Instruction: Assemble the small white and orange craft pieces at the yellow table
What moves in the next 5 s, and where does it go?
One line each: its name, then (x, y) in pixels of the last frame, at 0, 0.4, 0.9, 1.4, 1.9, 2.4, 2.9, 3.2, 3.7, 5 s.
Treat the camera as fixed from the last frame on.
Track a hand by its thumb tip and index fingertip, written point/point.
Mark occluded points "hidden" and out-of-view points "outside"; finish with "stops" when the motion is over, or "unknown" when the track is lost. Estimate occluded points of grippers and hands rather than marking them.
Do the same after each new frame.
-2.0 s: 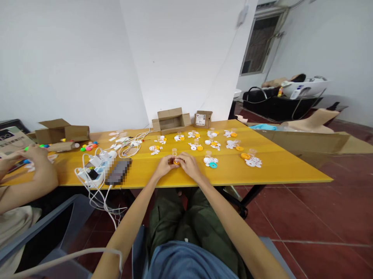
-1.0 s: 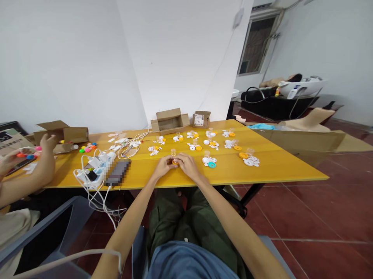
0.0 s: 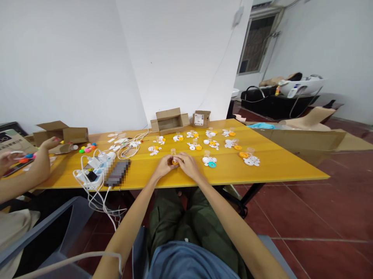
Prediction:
white and orange craft piece: (174, 161) (172, 157) (171, 155) stops
left hand: (179, 166)/(177, 161) (176, 161)/(174, 156) (174, 157)/(172, 153) stops

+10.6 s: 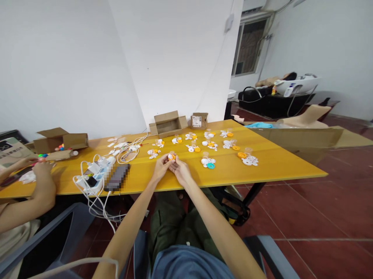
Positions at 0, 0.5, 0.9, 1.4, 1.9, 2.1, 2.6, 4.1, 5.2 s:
right hand: (171, 155)/(170, 158) (172, 158)/(174, 158) (170, 154)/(171, 161) (171, 154)/(170, 163) (171, 155)/(170, 159) (171, 154)/(171, 163) (171, 154)/(170, 163) (175, 163)/(173, 159) (175, 161)/(174, 164)

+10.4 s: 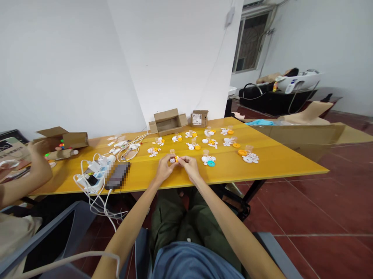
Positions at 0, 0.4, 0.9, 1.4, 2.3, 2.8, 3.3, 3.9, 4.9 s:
white and orange craft piece: (174, 160) (174, 160) (174, 160) (174, 161) (177, 162) (178, 164) stops
left hand: (178, 162)/(178, 158) (178, 162)/(177, 157) (178, 162)/(178, 158) (178, 164)/(179, 161) (182, 168)/(180, 160) (182, 168)/(180, 163) (182, 168)/(181, 164) (183, 168)/(181, 161) (185, 168)/(179, 164)

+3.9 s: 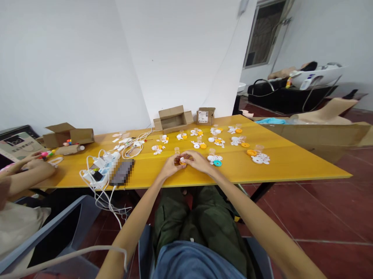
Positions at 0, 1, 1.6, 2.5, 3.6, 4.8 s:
left hand: (187, 166)/(185, 159) (190, 166)/(184, 163) (189, 166)/(184, 162) (188, 166)/(186, 160) (185, 163)/(182, 156) (182, 160)/(179, 153)
right hand: (181, 161)/(178, 159) (182, 160)/(180, 163) (181, 160)/(180, 163) (184, 154)/(186, 159) (179, 158)/(180, 159) (179, 151)/(179, 158)

